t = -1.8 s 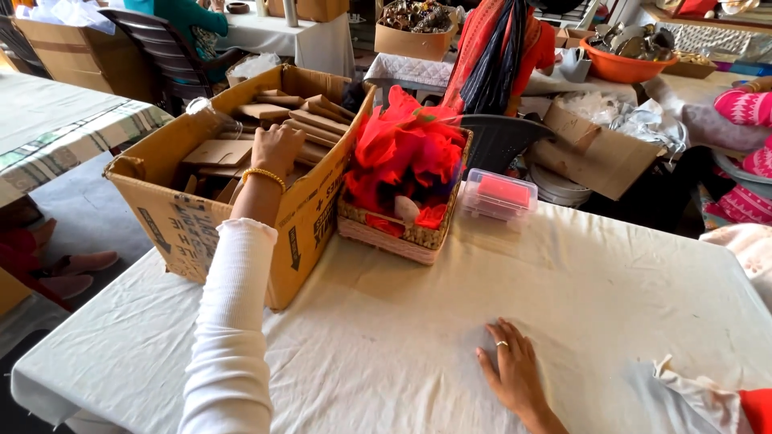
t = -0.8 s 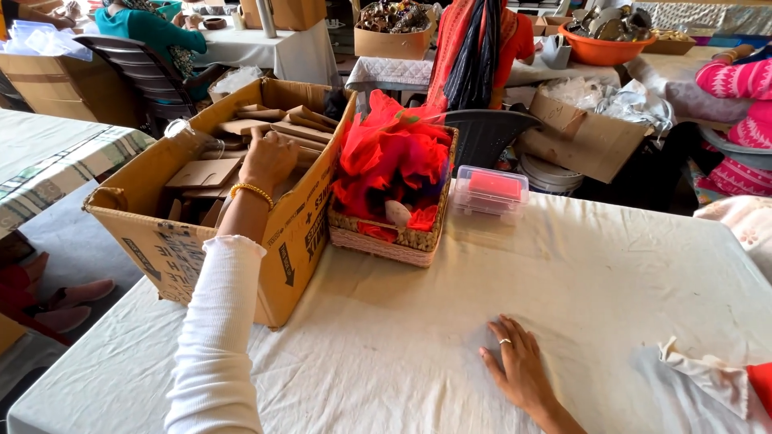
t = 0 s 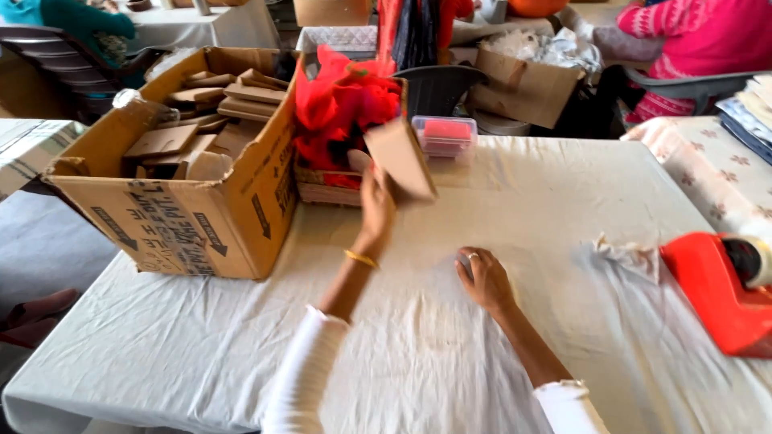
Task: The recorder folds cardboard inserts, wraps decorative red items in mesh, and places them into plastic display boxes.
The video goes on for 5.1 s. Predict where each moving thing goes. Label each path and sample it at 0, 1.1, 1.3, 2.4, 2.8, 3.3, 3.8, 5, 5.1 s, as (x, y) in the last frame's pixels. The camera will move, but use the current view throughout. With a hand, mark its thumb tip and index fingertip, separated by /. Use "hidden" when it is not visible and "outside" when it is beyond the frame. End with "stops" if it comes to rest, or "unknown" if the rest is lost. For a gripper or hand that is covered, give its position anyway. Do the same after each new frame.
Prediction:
flat brown cardboard packet: (398, 160) (448, 253) (446, 249) (443, 249) (444, 253) (445, 243) (441, 243) (441, 253) (438, 253)
flat brown cardboard packet: (408, 158) (457, 246) (472, 228) (516, 246) stops
small white wiping cloth: (628, 258) (628, 258) (628, 258) (450, 238) (436, 238) (424, 261) (448, 244) (462, 249) (458, 252)
left hand: (369, 169)/(388, 151) (453, 258)/(435, 232) (451, 256)/(430, 234) (415, 238)/(449, 242) (420, 246)/(446, 248) stops
right hand: (457, 262)/(461, 252) (466, 264)/(466, 236) (470, 253)/(484, 223) (459, 254)/(463, 250) (441, 266)/(428, 243) (440, 272)/(423, 265) (445, 274)/(439, 242) (468, 256)/(461, 239) (462, 262)/(455, 246)

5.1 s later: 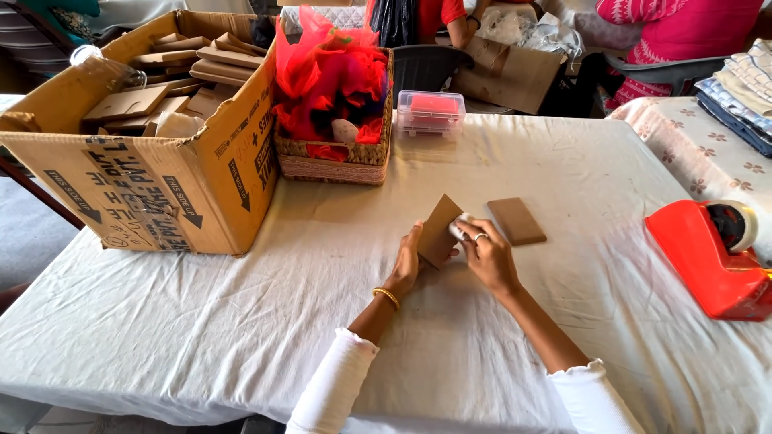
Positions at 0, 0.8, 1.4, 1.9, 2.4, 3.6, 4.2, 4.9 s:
flat brown cardboard packet: (439, 230) (442, 217) (425, 214) (440, 225) (445, 235) (452, 238) (444, 233) (441, 226)
small white wiping cloth: (461, 227) (438, 228) (425, 223) (424, 226) (442, 228) (482, 217) (451, 231) (425, 248)
left hand: (420, 221)/(442, 227) (416, 223)/(440, 223) (401, 218)/(431, 219) (412, 221)/(441, 223) (422, 224)/(446, 228) (445, 234)/(457, 220) (426, 225)/(439, 222) (411, 220)/(439, 218)
right hand: (464, 238)/(457, 221) (442, 248)/(440, 230) (424, 263)/(419, 227) (450, 245)/(420, 233) (442, 246)/(442, 235) (476, 230)/(479, 222) (457, 248)/(453, 237) (435, 264)/(423, 252)

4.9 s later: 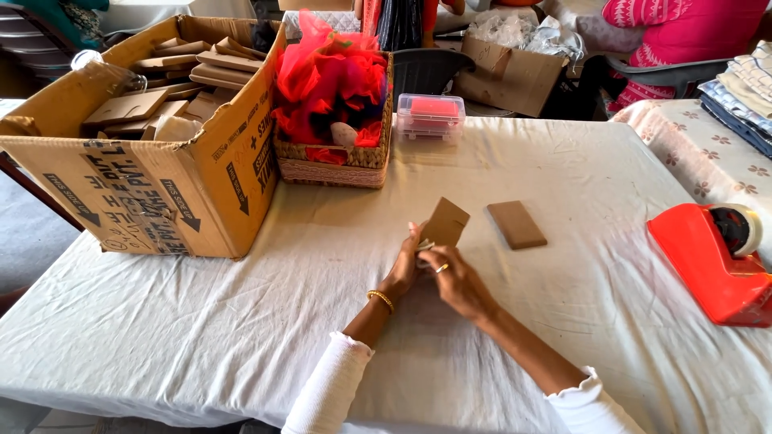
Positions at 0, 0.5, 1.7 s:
flat brown cardboard packet: (442, 229) (446, 232) (449, 250)
small white wiping cloth: (425, 250) (425, 255) (467, 224)
left hand: (412, 223)/(439, 220) (406, 223)/(444, 222) (433, 228)/(460, 235)
right hand: (435, 266)/(423, 255) (427, 276)/(421, 262) (470, 242)/(463, 232)

